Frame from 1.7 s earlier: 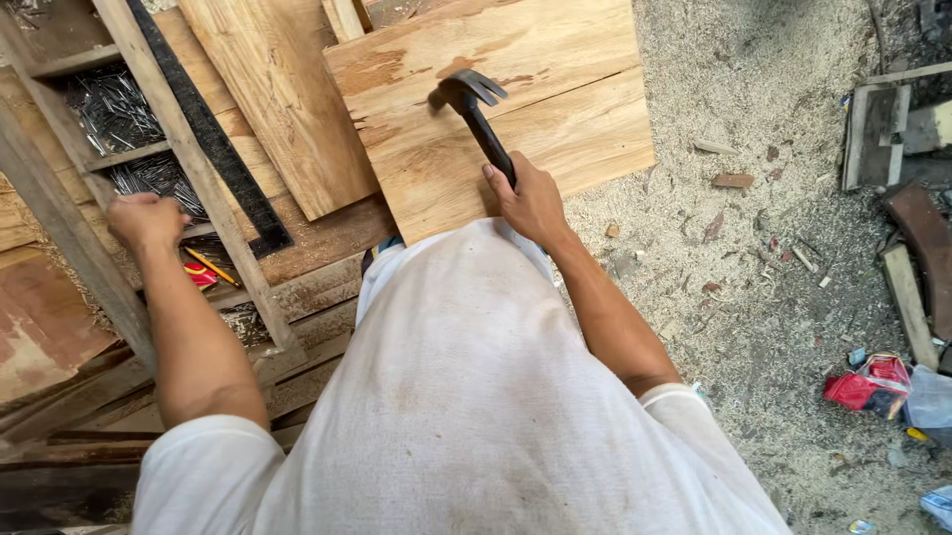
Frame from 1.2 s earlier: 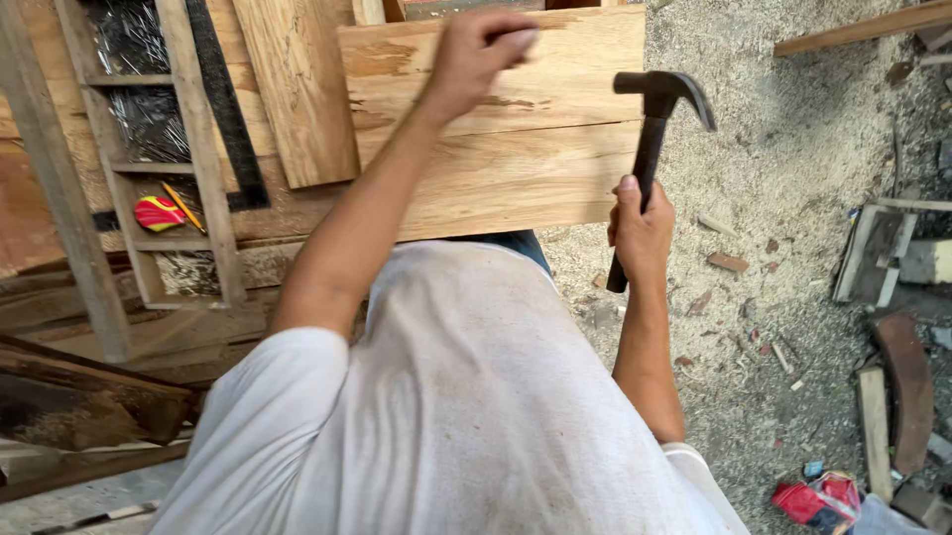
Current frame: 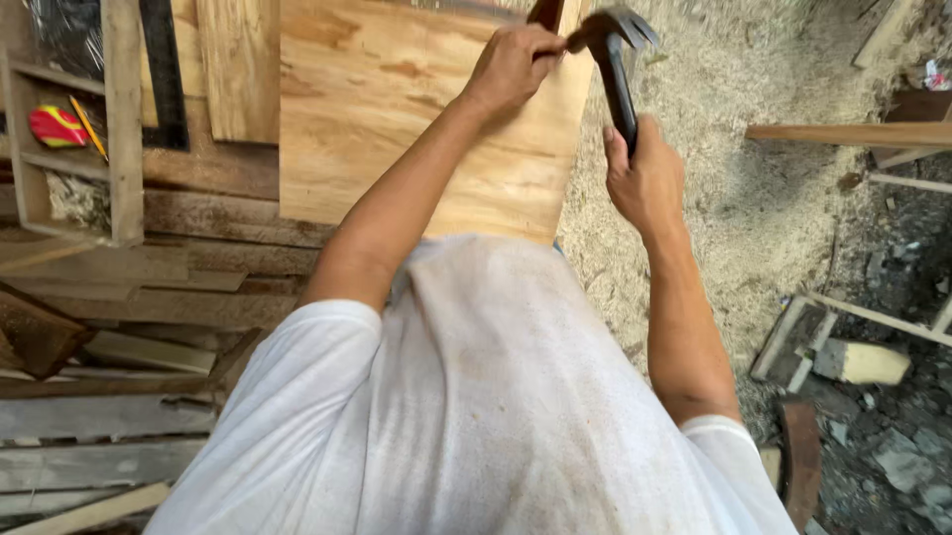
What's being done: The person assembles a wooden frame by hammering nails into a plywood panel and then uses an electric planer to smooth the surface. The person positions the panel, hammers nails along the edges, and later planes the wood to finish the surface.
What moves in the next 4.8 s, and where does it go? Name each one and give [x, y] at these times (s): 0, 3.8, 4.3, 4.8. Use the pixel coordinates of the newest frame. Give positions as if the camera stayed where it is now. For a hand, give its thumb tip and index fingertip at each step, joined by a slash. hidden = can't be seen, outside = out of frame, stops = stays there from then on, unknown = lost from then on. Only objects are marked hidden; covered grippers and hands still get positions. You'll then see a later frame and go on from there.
black claw hammer: [614, 77] [604, 104] [598, 113] [575, 116]
left hand: [562, 53]/[565, 54] [72, 62]/[90, 81] unknown
right hand: [613, 134]/[629, 142] [586, 119]/[590, 130] [581, 128]/[585, 142] [560, 117]/[557, 144]

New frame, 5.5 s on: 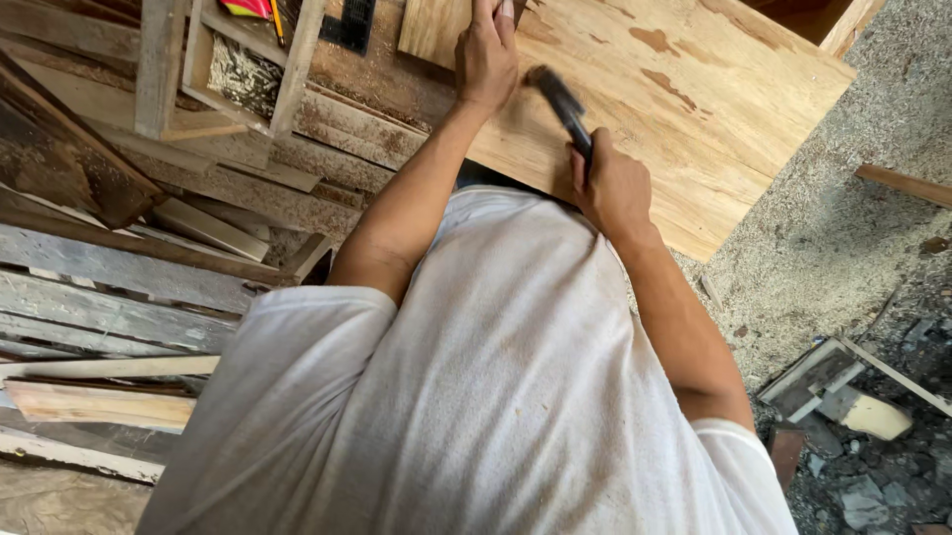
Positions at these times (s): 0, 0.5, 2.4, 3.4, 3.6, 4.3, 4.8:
black claw hammer: [570, 119] [633, 134] [656, 96] [654, 136] [635, 126] [615, 103] [599, 103]
small steel nail: hidden hidden hidden hidden [551, 21] [554, 39] [552, 44]
left hand: outside [518, 10]/[517, 10] unknown
right hand: [574, 148]/[599, 152] [614, 152]/[624, 182] [634, 129]/[632, 147] [630, 153]/[622, 172] [613, 151]/[610, 169] [595, 132]/[606, 136] [587, 139]/[600, 141]

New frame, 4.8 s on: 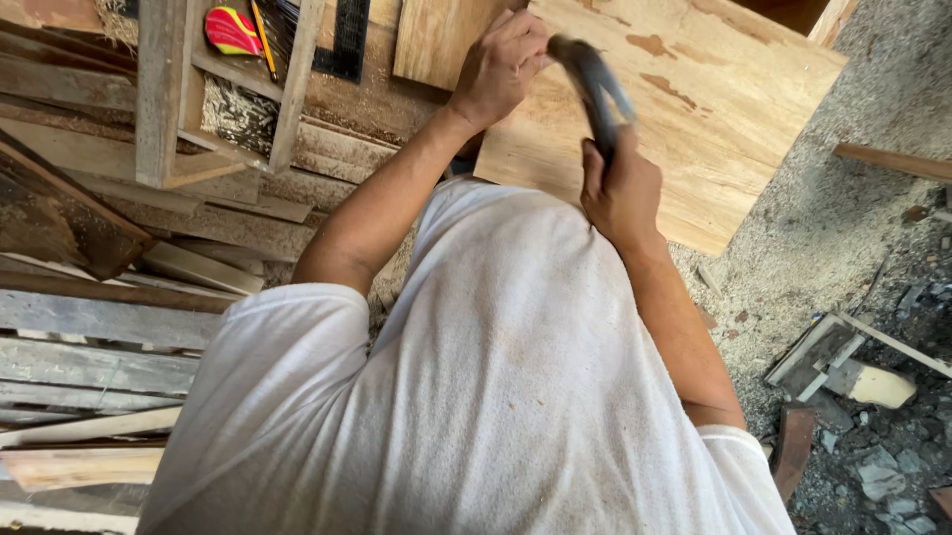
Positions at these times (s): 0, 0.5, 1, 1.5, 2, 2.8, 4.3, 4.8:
black claw hammer: [598, 107] [584, 100] [599, 100] [615, 138] [595, 142] [775, 263] [751, 195] [761, 201]
left hand: [554, 57]/[545, 55] [526, 47]/[520, 55] [529, 48]/[525, 49] outside outside [753, 147]/[748, 148] [763, 44]/[728, 34] [761, 41]/[710, 59]
right hand: [590, 143]/[602, 144] [588, 129]/[597, 133] [584, 123]/[600, 124] [601, 159]/[620, 160] [589, 166]/[607, 167] [744, 264]/[734, 262] [745, 223]/[746, 230] [734, 219]/[735, 227]

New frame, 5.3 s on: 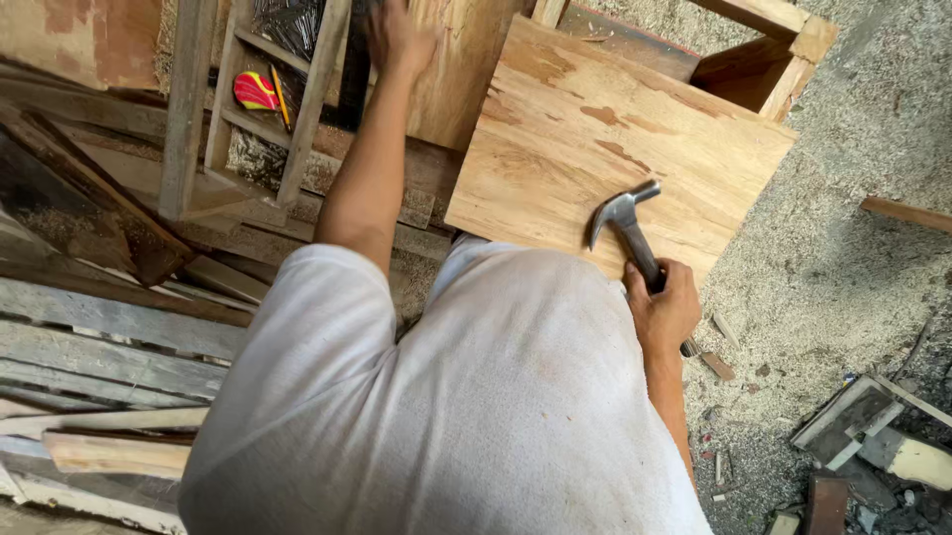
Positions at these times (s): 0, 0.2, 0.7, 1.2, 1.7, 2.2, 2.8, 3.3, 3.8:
light wooden plank: [458, 62] [455, 60] outside [612, 8] [731, 73] [722, 15] [685, 49] [690, 59] [692, 40]
right hand: [633, 268]/[656, 271] [643, 246]/[659, 246] [655, 235]/[663, 239] [803, 174]/[791, 166] [923, 115]/[894, 105] [916, 18]/[880, 32] [830, 86]/[821, 89] [812, 116]/[806, 107] [812, 110]/[819, 97]

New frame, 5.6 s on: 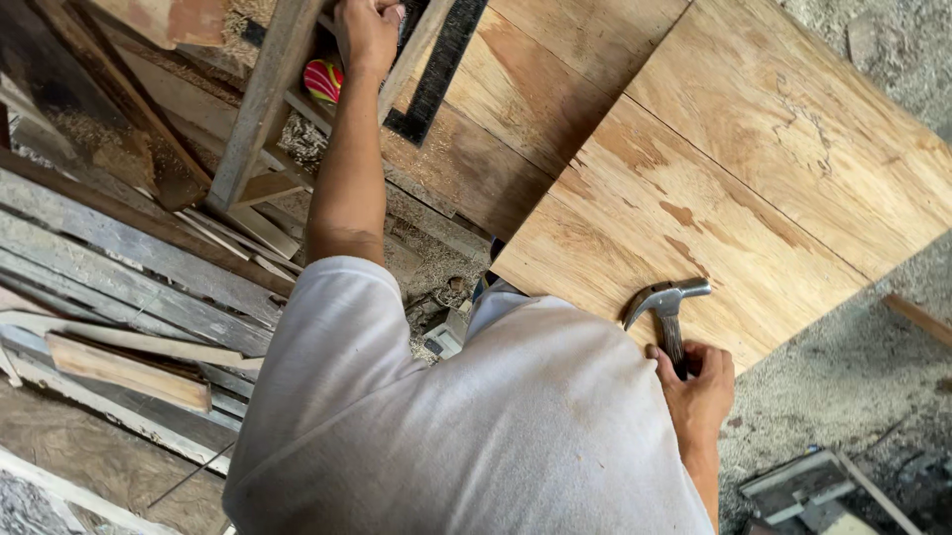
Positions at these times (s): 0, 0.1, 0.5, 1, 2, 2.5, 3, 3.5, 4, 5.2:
black claw hammer: [671, 333] [668, 332] [681, 345] [804, 404] [910, 390] outside outside outside outside [898, 278]
right hand: [652, 351]/[687, 352] [653, 352]/[686, 352] [670, 359]/[684, 359] [783, 399]/[775, 391] [890, 386]/[868, 371] [930, 294]/[949, 299] outside outside outside [871, 271]/[866, 282]

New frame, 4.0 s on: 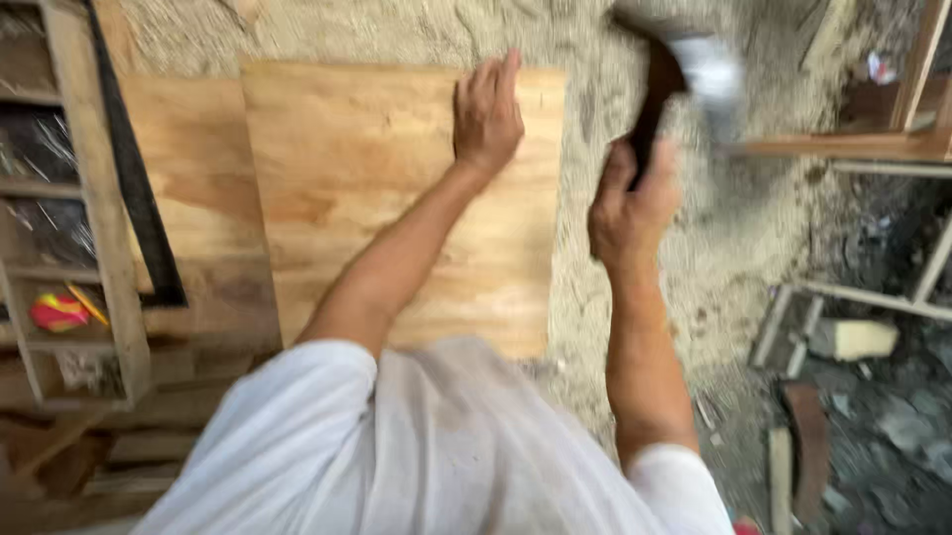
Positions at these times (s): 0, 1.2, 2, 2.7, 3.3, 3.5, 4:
black claw hammer: [650, 119] [580, 153] [544, 197] [342, 147] [304, 90] [324, 98] [294, 101]
small steel nail: hidden hidden hidden [205, 73] [212, 78] [198, 78] [168, 79]
left hand: [504, 87]/[511, 42] [275, 76]/[232, 41] [73, 199]/[68, 188] [271, 63]/[277, 69] [290, 74]/[284, 76] [272, 64]/[275, 62] unknown
right hand: [616, 155]/[620, 149] [562, 162]/[572, 170] [527, 198]/[535, 215] [331, 170]/[358, 185] [290, 128]/[309, 131] [317, 126]/[344, 137] [302, 148]/[314, 149]

